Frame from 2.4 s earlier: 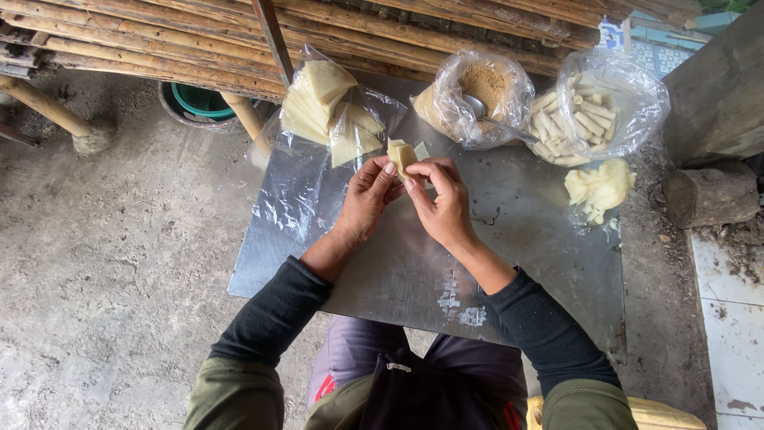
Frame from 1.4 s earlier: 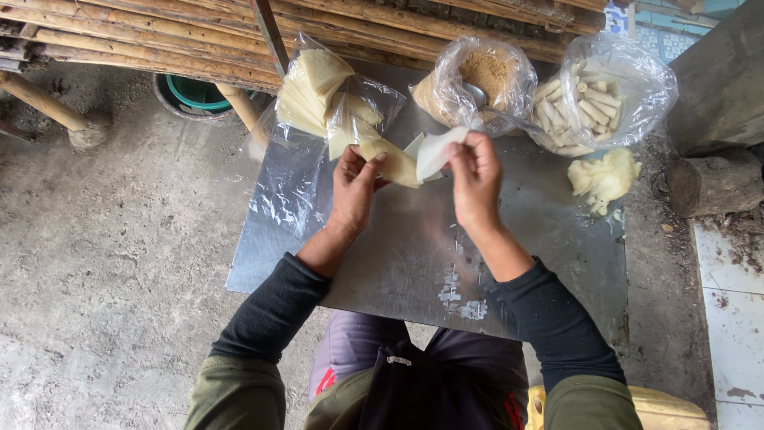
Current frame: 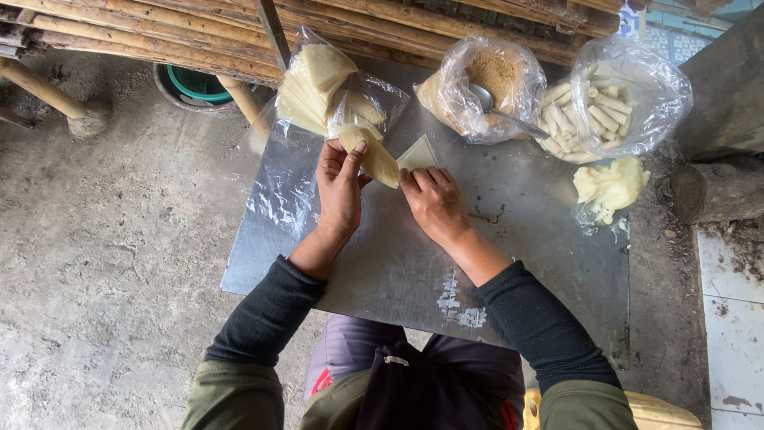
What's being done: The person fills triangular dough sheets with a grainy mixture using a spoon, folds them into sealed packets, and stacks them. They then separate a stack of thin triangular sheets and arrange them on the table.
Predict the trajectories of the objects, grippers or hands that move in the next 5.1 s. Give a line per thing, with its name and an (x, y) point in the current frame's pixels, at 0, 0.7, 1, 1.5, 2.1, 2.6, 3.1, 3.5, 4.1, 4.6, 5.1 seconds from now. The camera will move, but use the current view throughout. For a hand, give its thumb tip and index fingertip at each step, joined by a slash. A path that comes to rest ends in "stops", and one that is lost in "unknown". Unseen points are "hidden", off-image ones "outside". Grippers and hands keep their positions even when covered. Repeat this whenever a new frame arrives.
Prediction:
bunch of thin triangular dough sheets: (371, 155) (397, 160) (404, 162) (400, 160) (398, 160) (384, 157) (367, 148) (366, 148) (396, 161) (403, 164) (410, 170)
thin triangular dough sheet: hidden hidden hidden hidden (404, 158) (458, 140) (415, 167) (414, 169) (419, 182) stops
left hand: (358, 145)/(356, 145) (384, 160)/(386, 155) (389, 166)/(394, 158) (396, 163)/(396, 158) (396, 163)/(396, 159) (365, 149)/(369, 148) (343, 138)/(346, 137) (346, 141)/(347, 140) (381, 153)/(383, 150) (401, 168)/(404, 162) (410, 178)/(404, 163)
right hand: (409, 185)/(404, 170) (414, 168)/(421, 154) (403, 175)/(412, 155) (416, 170)/(415, 162) (416, 173)/(420, 165) (463, 147)/(466, 143) (413, 192)/(404, 182) (412, 194)/(405, 185) (434, 167)/(437, 157) (416, 177)/(420, 169) (427, 170)/(430, 165)

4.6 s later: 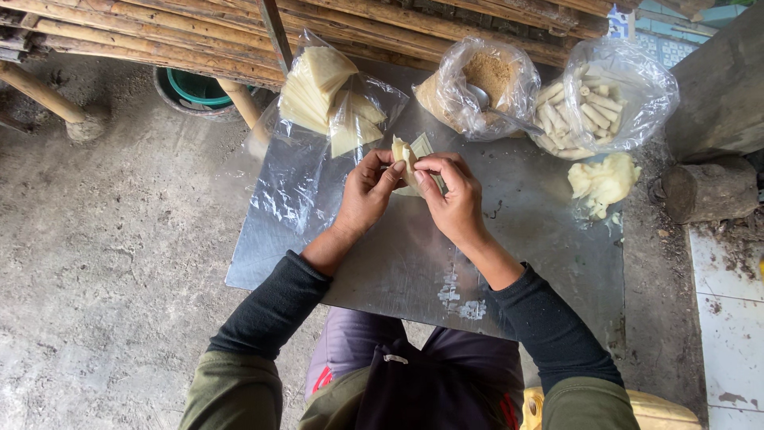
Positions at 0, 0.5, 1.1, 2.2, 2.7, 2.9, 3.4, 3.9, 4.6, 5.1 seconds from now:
bunch of thin triangular dough sheets: (403, 159) (410, 165) (404, 156) (406, 173) (380, 158) (365, 150) (371, 152) (373, 151) (378, 152) (405, 161)
thin triangular dough sheet: hidden hidden hidden (424, 165) (450, 155) (452, 144) (416, 167) (416, 168) (416, 170) (423, 180)
left hand: (402, 163)/(404, 158) (410, 174)/(404, 159) (406, 171)/(402, 156) (401, 171)/(399, 157) (371, 155)/(368, 141) (353, 147)/(351, 133) (359, 151)/(355, 137) (362, 151)/(358, 138) (367, 150)/(362, 137) (399, 167)/(397, 152)
right hand: (417, 171)/(420, 163) (427, 164)/(430, 159) (417, 170)/(420, 163) (428, 165)/(426, 164) (462, 150)/(462, 143) (446, 154)/(449, 149) (415, 192)/(408, 180) (413, 197)/(408, 185) (406, 201)/(409, 188) (412, 180)/(421, 158)

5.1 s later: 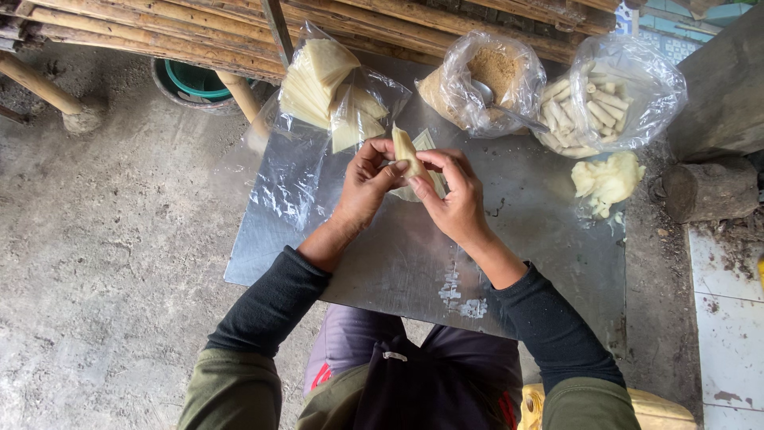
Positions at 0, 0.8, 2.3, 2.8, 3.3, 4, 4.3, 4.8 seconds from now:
bunch of thin triangular dough sheets: (407, 156) (411, 171) (378, 151) (382, 155) (405, 162) (420, 175) (419, 179) (420, 187)
thin triangular dough sheet: hidden (423, 164) (417, 171) (419, 174) (416, 197) stops
left hand: (401, 163)/(399, 148) (407, 166)/(403, 156) (366, 143)/(362, 137) (369, 146)/(365, 139) (388, 154)/(384, 147) (418, 188)/(414, 177) stops
right hand: (414, 176)/(423, 154) (425, 167)/(425, 157) (414, 203)/(408, 193) (415, 207)/(406, 197) (427, 184)/(430, 179) (422, 197)/(434, 178) (418, 205)/(428, 189) (432, 194)/(427, 191)

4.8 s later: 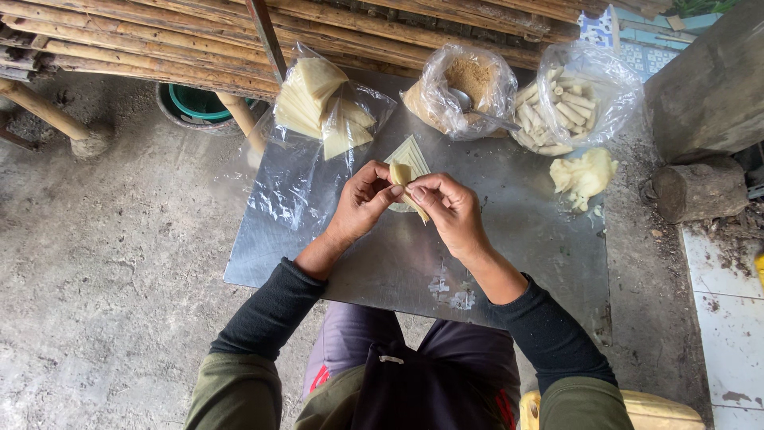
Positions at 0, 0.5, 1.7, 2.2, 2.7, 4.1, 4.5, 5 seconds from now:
bunch of thin triangular dough sheets: (405, 185) (402, 189) (351, 224) (350, 229) (362, 225) (358, 240) stops
thin triangular dough sheet: hidden hidden hidden hidden hidden (423, 158) (399, 191) (399, 191)
left hand: (400, 186)/(400, 180) (398, 186)/(397, 180) (331, 228)/(338, 215) (333, 232)/(340, 220) (353, 236)/(357, 229) (351, 233)/(345, 229) stops
right hand: (416, 192)/(411, 189) (413, 192)/(415, 181) (408, 204)/(403, 196) (402, 212)/(400, 208) (376, 239)/(377, 216) (430, 172)/(432, 169) (405, 211)/(400, 203) (402, 218)/(395, 211)

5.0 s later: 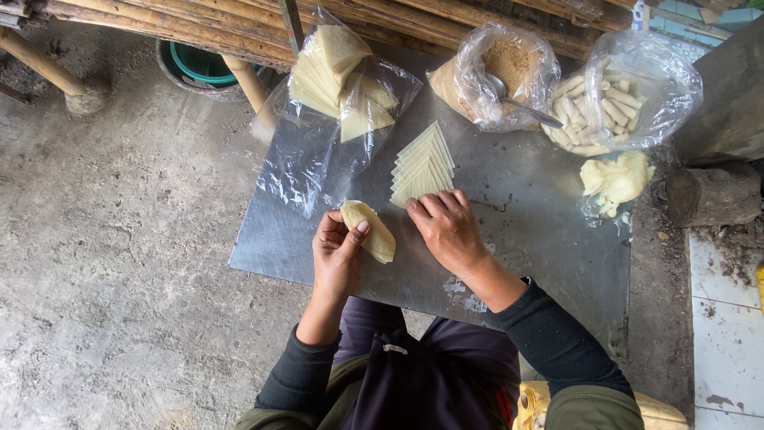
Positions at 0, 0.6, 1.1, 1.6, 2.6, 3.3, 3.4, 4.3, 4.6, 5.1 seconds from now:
bunch of thin triangular dough sheets: (370, 231) (377, 225) (376, 219) (379, 218) (377, 228) (369, 228) (368, 226) (370, 226) (370, 225) (374, 220)
thin triangular dough sheet: hidden hidden hidden hidden (391, 232) (460, 153) (442, 169) (415, 199) (411, 200) (417, 201)
left hand: (362, 224)/(356, 220) (362, 224)/(363, 218) (373, 230)/(371, 219) (381, 236)/(374, 220) (374, 231)/(369, 227) (358, 226)/(352, 224) (357, 225)/(350, 223) (359, 225)/(353, 222) (358, 225)/(352, 221) (366, 228)/(364, 216)
right hand: (417, 212)/(411, 203) (391, 233)/(397, 210) (382, 241)/(386, 217) (387, 235)/(395, 217) (395, 225)/(393, 218) (457, 173)/(458, 166) (433, 181)/(432, 173) (410, 227)/(405, 219) (404, 216)/(402, 201) (383, 248)/(382, 219)

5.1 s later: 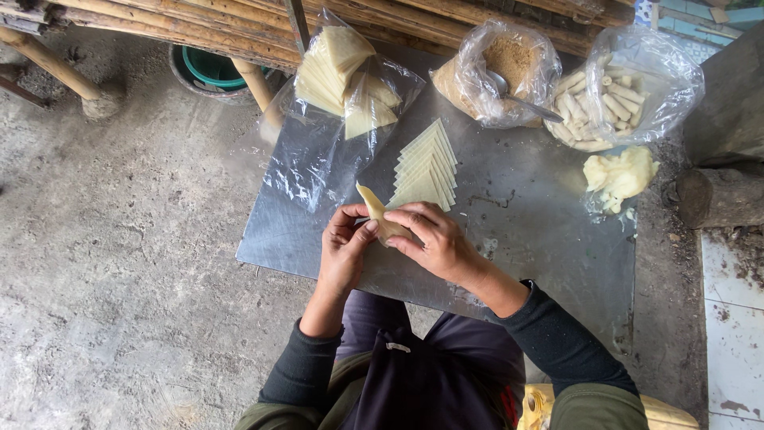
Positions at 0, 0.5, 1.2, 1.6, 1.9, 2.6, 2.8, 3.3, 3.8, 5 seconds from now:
bunch of thin triangular dough sheets: (378, 215) (379, 216) (380, 219) (380, 217) (386, 222) (393, 230) (385, 233) (386, 236) (360, 270) (370, 266)
thin triangular dough sheet: hidden hidden (399, 225) (398, 226) (397, 214) (406, 233) (408, 232) (414, 237) (459, 198) (412, 196)
left hand: (371, 223)/(369, 212) (378, 225)/(372, 213) (375, 223)/(368, 211) (385, 228)/(380, 226) (386, 232)/(381, 230) (398, 248)/(390, 232) (382, 230)/(380, 229) (376, 234)/(377, 237) (339, 264)/(341, 269) (350, 261)/(352, 264)
right hand: (387, 242)/(386, 213) (395, 231)/(392, 216) (403, 220)/(395, 217) (397, 228)/(397, 228) (388, 242)/(393, 236) (401, 234)/(406, 232) (410, 218)/(409, 223) (410, 231)/(407, 224) (464, 188)/(459, 183) (411, 224)/(410, 213)

